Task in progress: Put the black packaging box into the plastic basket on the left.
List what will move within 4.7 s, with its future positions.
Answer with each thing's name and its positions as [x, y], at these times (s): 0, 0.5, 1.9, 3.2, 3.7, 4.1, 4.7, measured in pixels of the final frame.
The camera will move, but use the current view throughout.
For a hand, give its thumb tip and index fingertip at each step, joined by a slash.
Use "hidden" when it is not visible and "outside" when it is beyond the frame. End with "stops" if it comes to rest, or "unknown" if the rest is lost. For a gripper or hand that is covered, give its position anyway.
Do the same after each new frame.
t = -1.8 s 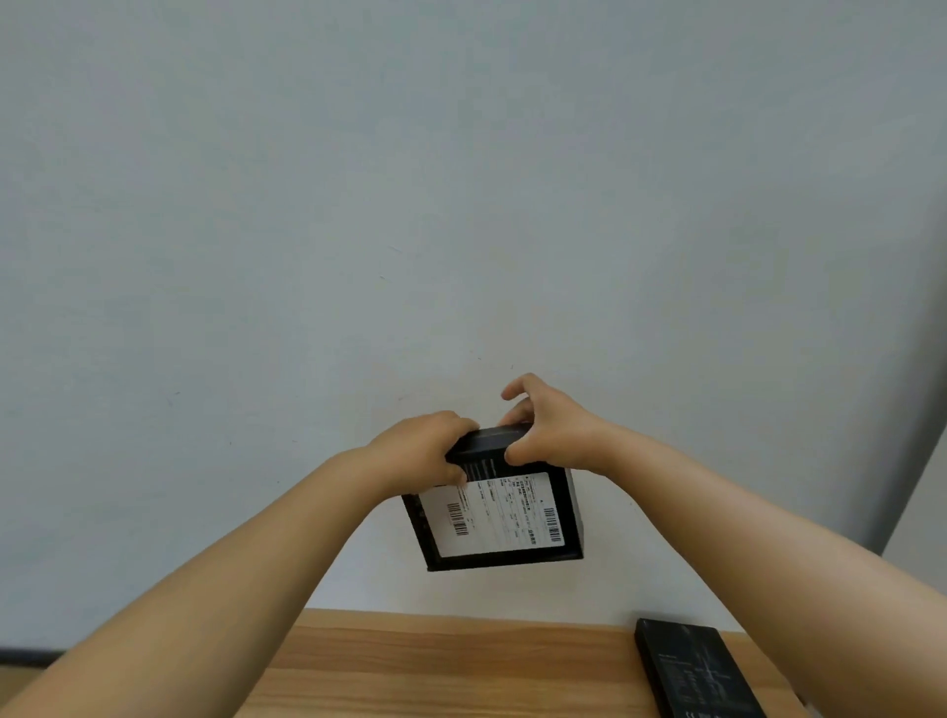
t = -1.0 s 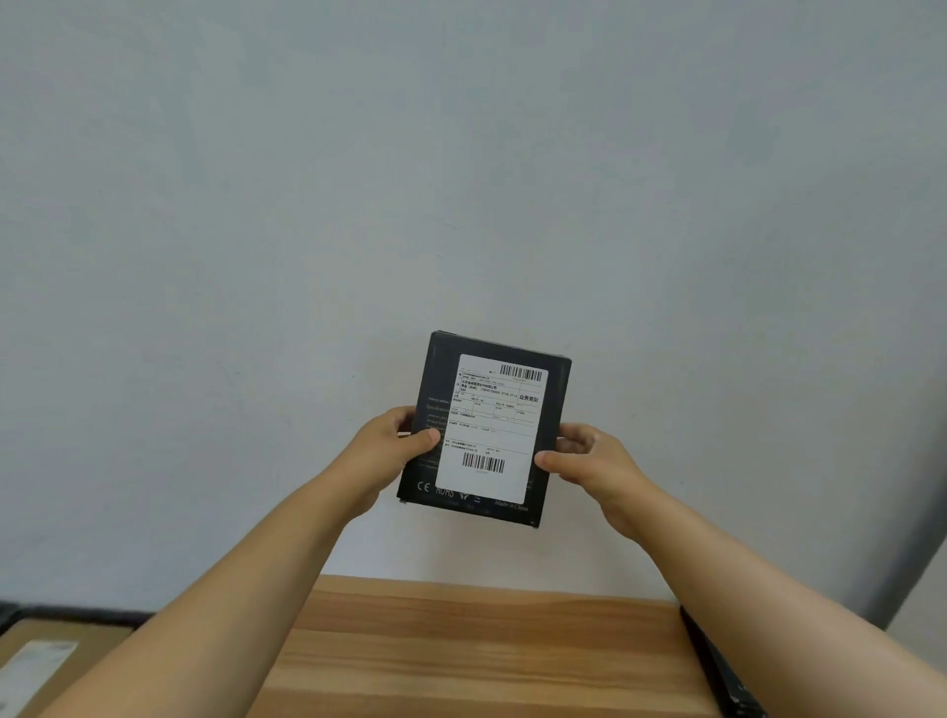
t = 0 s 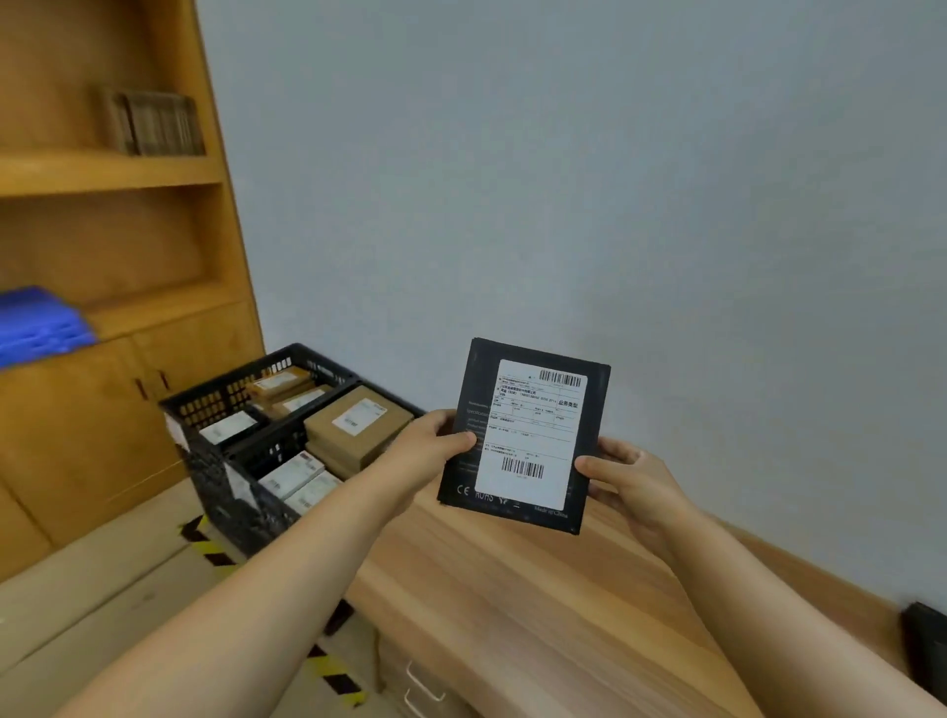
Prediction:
black packaging box with shipping label: [525, 434] [285, 427] [227, 360] [244, 428] [246, 443] stops
left hand: [472, 437]/[476, 419] [207, 431]/[215, 408] [187, 349]/[195, 344] [216, 420]/[232, 417] [222, 429]/[243, 426] [214, 431]/[243, 424] [203, 438]/[237, 429]
right hand: [577, 466]/[581, 442] [317, 444]/[322, 425] [244, 360]/[246, 356] [235, 429]/[255, 421] [233, 453]/[249, 448] [234, 450]/[253, 440] [220, 460]/[237, 438]

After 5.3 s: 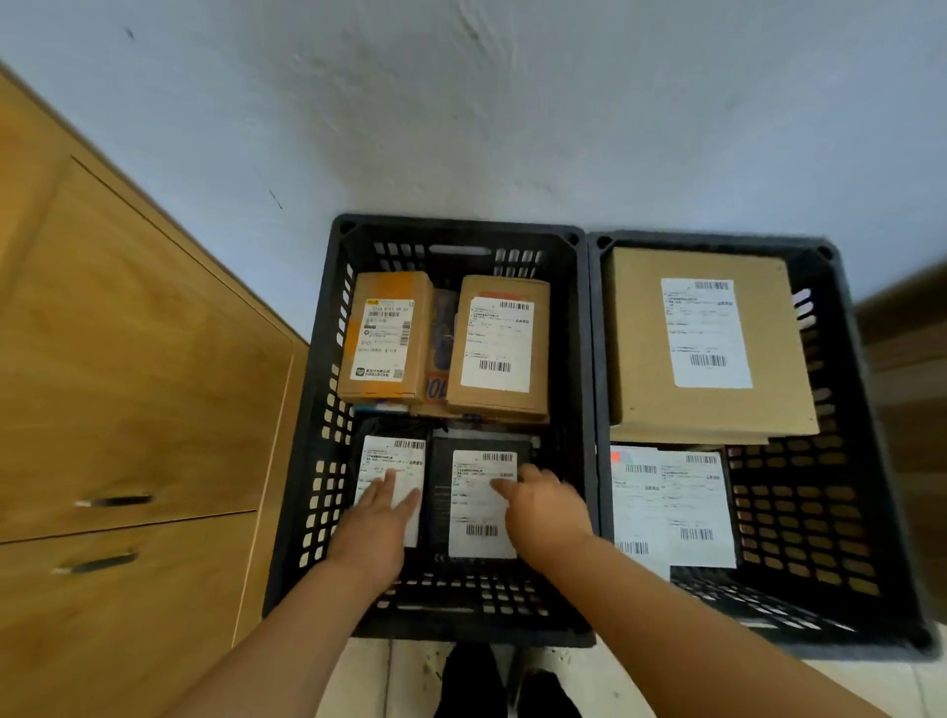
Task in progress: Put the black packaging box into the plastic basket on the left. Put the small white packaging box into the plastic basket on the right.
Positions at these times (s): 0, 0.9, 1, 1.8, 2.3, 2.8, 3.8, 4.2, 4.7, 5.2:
left hand: [391, 535]/[417, 474] outside outside unknown
right hand: [518, 516]/[494, 473] outside outside unknown

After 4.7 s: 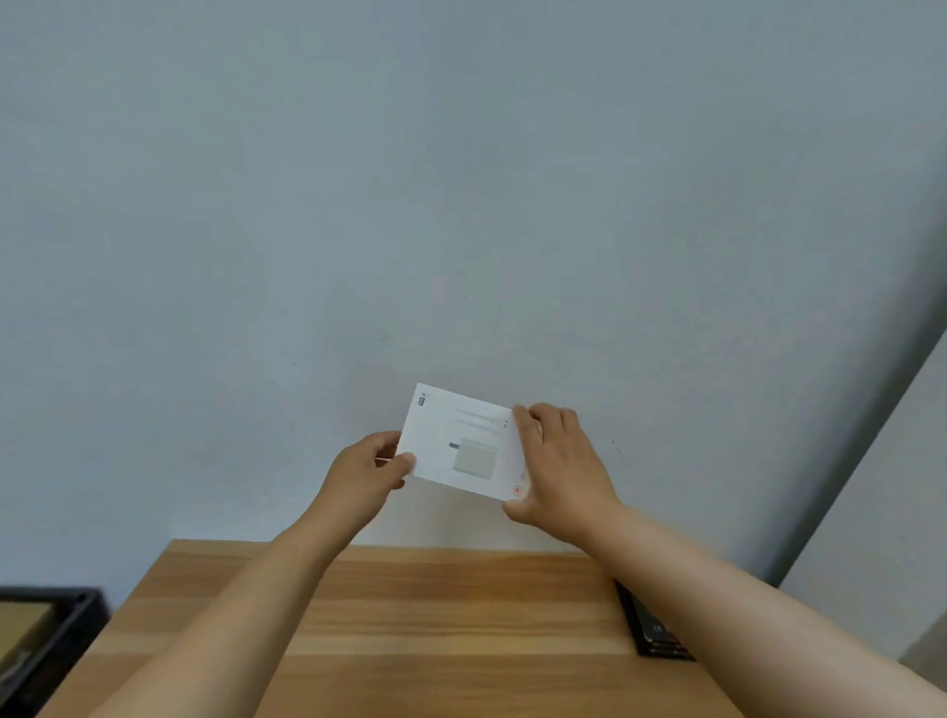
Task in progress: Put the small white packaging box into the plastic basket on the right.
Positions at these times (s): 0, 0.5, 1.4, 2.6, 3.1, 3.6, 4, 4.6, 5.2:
small white packaging box: [463, 443] [459, 390] [457, 347] [486, 338] [463, 359] [225, 457] outside hidden outside
left hand: [409, 453]/[416, 435] [390, 402]/[395, 377] [390, 360]/[408, 324] [443, 375]/[457, 348] [432, 405]/[437, 375] [155, 538]/[156, 498] outside unknown
right hand: [505, 497]/[513, 409] [525, 394]/[514, 384] [526, 372]/[519, 346] [522, 323]/[527, 294] [492, 388]/[486, 357] [258, 492]/[249, 451] outside unknown

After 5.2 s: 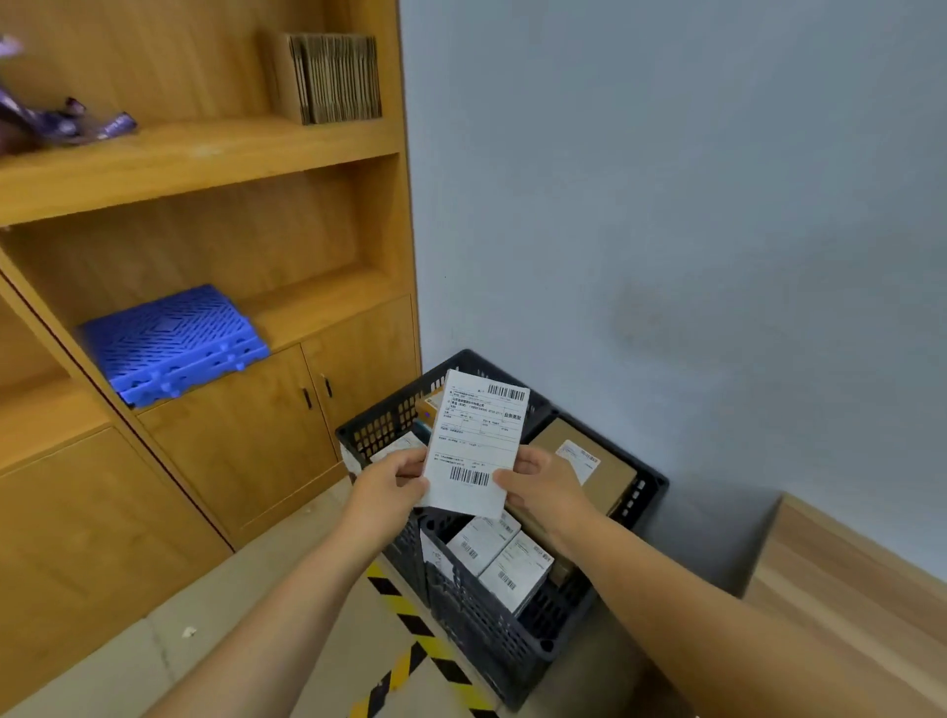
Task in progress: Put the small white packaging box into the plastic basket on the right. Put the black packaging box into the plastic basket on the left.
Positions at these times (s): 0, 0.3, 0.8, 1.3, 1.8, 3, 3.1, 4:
small white packaging box: [475, 444] [502, 458] [525, 502] [514, 566] [515, 570] [521, 564] stops
left hand: [420, 478]/[434, 452] [456, 473]/[465, 455] [468, 484]/[476, 477] [476, 533]/[483, 529] [476, 560]/[498, 542] [528, 532]/[544, 537] [545, 549]/[562, 554] outside
right hand: [495, 475]/[495, 454] [517, 479]/[520, 461] [530, 513]/[536, 509] [518, 575]/[525, 579] [522, 580]/[527, 580] [565, 563]/[570, 561] [583, 580]/[587, 575] outside

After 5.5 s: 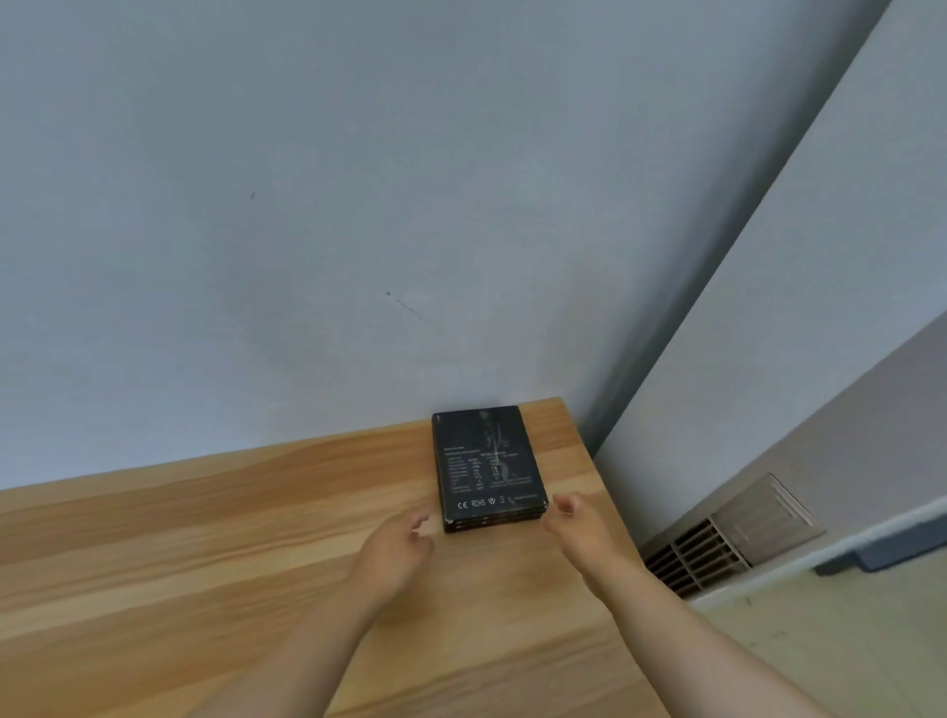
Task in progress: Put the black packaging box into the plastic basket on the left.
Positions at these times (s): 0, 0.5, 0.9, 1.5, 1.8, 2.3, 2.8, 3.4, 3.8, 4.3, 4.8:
black Wisdom Series packaging box: [488, 465] [478, 466] [420, 531] [125, 460] outside outside outside outside outside outside outside
left hand: [428, 540]/[430, 508] [450, 520]/[449, 499] [361, 578]/[361, 549] outside outside unknown
right hand: [544, 516]/[546, 500] [512, 509]/[515, 497] [462, 556]/[453, 550] [107, 586]/[110, 520] outside outside unknown

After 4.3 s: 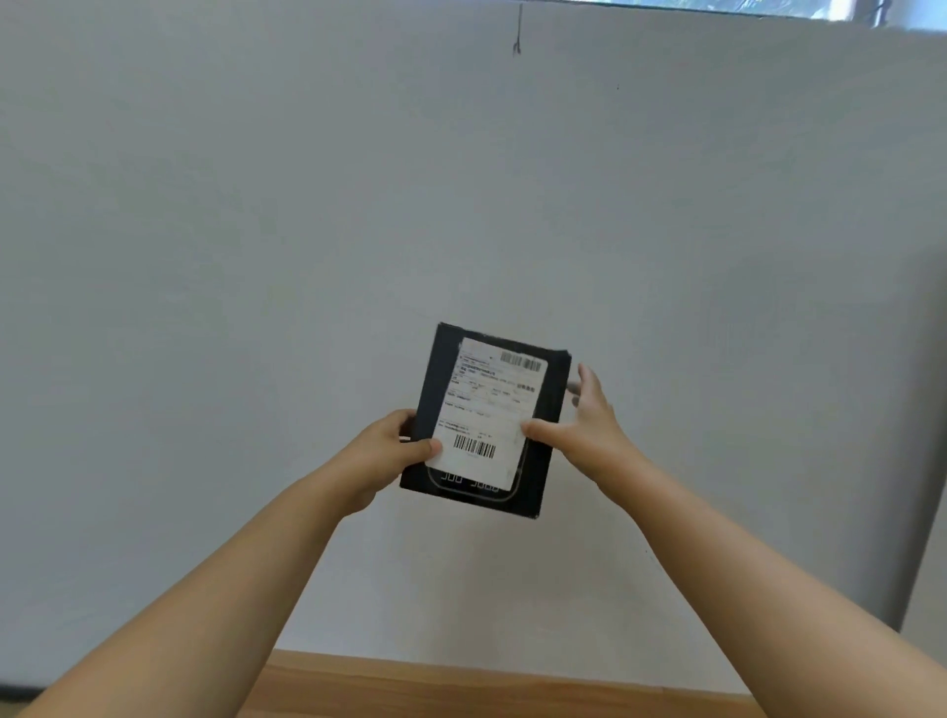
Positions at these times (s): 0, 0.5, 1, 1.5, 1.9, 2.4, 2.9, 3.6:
black Wisdom Series packaging box: [485, 420] [450, 419] [236, 499] outside outside outside outside outside
left hand: [438, 441]/[436, 417] [400, 446]/[391, 420] [157, 542]/[141, 518] outside outside outside outside outside
right hand: [520, 424]/[572, 361] [485, 467]/[497, 418] [279, 546]/[301, 486] outside outside outside outside outside

